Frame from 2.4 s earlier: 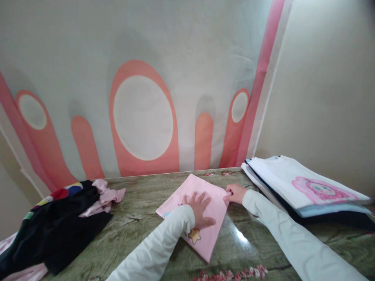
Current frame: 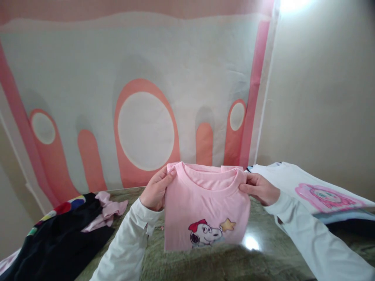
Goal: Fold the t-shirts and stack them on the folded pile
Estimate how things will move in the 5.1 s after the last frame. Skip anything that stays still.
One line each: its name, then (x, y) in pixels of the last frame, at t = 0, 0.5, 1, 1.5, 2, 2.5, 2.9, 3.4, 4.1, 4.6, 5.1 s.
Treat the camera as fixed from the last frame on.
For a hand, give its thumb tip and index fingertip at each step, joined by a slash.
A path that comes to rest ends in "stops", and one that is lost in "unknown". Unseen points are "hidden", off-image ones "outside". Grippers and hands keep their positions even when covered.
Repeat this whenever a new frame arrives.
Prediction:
pink Snoopy t-shirt: (206, 209) (215, 229) (215, 226) (214, 224) (213, 226) (214, 228) (215, 228) (211, 235) (210, 233) (210, 231) (209, 230)
left hand: (177, 171)/(182, 165) (187, 198)/(187, 193) (190, 200)/(192, 191) (197, 209)/(190, 194) (180, 225)/(185, 217) (186, 240)/(182, 223) (189, 260)/(187, 232) outside/(191, 255) outside/(194, 269) (187, 276)/(195, 269) (187, 270)/(190, 258)
right hand: (240, 188)/(230, 180) (225, 201)/(223, 196) (225, 195)/(224, 189) (226, 193)/(225, 191) (225, 194)/(226, 189) (225, 197)/(226, 190) (226, 196)/(226, 191) (192, 198)/(189, 197) (192, 201)/(191, 202) (193, 199)/(191, 201) (192, 198)/(191, 199)

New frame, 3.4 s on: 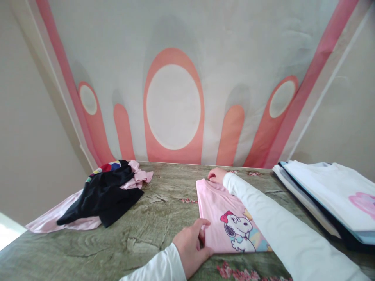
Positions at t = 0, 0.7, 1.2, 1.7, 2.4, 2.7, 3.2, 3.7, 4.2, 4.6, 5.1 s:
pink Snoopy t-shirt: (230, 215) (229, 214) (229, 212) (228, 211) (230, 207) (230, 206) (229, 207) (223, 192) (216, 188) (219, 187) (218, 186)
left hand: (208, 254)/(210, 227) (209, 251)/(212, 238) (207, 242)/(214, 239) (206, 238)/(209, 229) (214, 193)/(210, 177) (206, 185)/(202, 172) (214, 191)/(216, 181) (211, 187)/(210, 177) (200, 182)/(197, 173) (237, 211)/(237, 195) (238, 213)/(238, 196)
right hand: (212, 180)/(208, 178) (211, 182)/(210, 183) (212, 181)/(209, 182) (211, 180)/(210, 180) (236, 198)/(236, 184) (236, 196)/(236, 184) (237, 196)/(236, 183) (247, 183)/(244, 178) (235, 203)/(228, 190) (249, 192)/(248, 193) (248, 197)/(251, 201)

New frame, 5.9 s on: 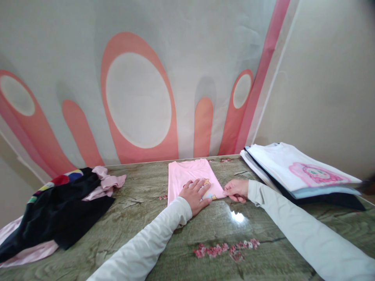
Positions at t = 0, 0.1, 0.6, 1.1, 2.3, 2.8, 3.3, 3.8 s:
left hand: (211, 200)/(211, 185) (211, 200)/(211, 185) (211, 201)/(210, 184) (211, 203)/(208, 184) (166, 202)/(166, 197) (170, 200)/(169, 195) (171, 207)/(171, 196) (170, 209)/(174, 205)
right hand: (222, 195)/(227, 196) (222, 195)/(228, 196) (214, 185)/(210, 178) (212, 204)/(212, 184) (175, 193)/(173, 185) stops

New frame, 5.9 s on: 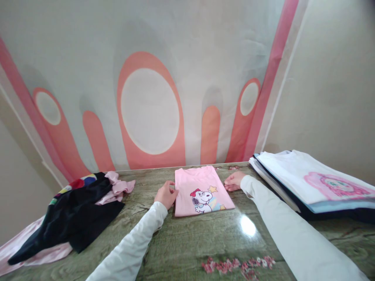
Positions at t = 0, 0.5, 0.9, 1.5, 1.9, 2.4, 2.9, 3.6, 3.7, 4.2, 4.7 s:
left hand: (177, 191)/(175, 186) (176, 190)/(174, 186) (176, 190)/(173, 186) (174, 190)/(172, 185) (177, 190)/(173, 186) (193, 206)/(191, 190) (192, 206)/(191, 190) (212, 230)/(211, 206) (212, 232)/(211, 206) (201, 218)/(202, 200) (191, 208)/(187, 193)
right hand: (225, 183)/(226, 184) (220, 185)/(222, 187) (220, 187)/(223, 189) (221, 188)/(224, 189) (221, 188)/(223, 189) (205, 188)/(205, 177) (223, 172)/(224, 168) (211, 181)/(213, 173) (213, 179)/(214, 172) (211, 183)/(212, 173) (206, 189)/(206, 177)

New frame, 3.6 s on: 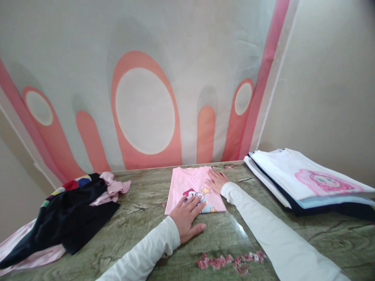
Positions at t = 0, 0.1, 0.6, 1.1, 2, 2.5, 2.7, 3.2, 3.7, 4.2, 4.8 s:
pink Snoopy t-shirt: (195, 189) (194, 188) (195, 189) (196, 190) (201, 198) (201, 198) (203, 198) (201, 194) (201, 192) stops
left hand: (206, 228)/(206, 204) (206, 230)/(206, 205) (196, 217)/(197, 199) (187, 207)/(182, 193) (180, 197)/(175, 183) (179, 197)/(175, 183) (182, 197)/(179, 184) (207, 238)/(217, 221) (181, 214)/(190, 206) (215, 245)/(217, 220) (216, 247)/(217, 220)
right hand: (207, 180)/(208, 172) (208, 178)/(209, 171) (206, 182)/(208, 173) (202, 188)/(201, 177) (197, 194)/(197, 183) (219, 199)/(217, 186) (233, 192)/(229, 185) (235, 193)/(234, 188) (230, 216)/(232, 214) (221, 227)/(214, 204) (222, 208)/(218, 190)

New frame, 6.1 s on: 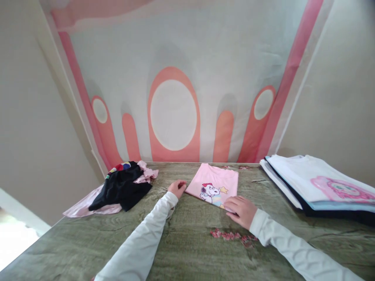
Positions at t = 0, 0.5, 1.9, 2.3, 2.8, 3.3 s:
pink Snoopy t-shirt: (214, 183) (216, 184) (220, 194) stops
left hand: (184, 187)/(186, 184) (197, 199)/(198, 190) (212, 221)/(215, 216) (222, 228)/(220, 214) (209, 218)/(211, 209) (196, 179)/(191, 174)
right hand: (229, 213)/(225, 208) (242, 204)/(234, 203) (260, 211)/(244, 202) (255, 210)/(243, 199) (253, 203)/(253, 192) (243, 196)/(247, 182)

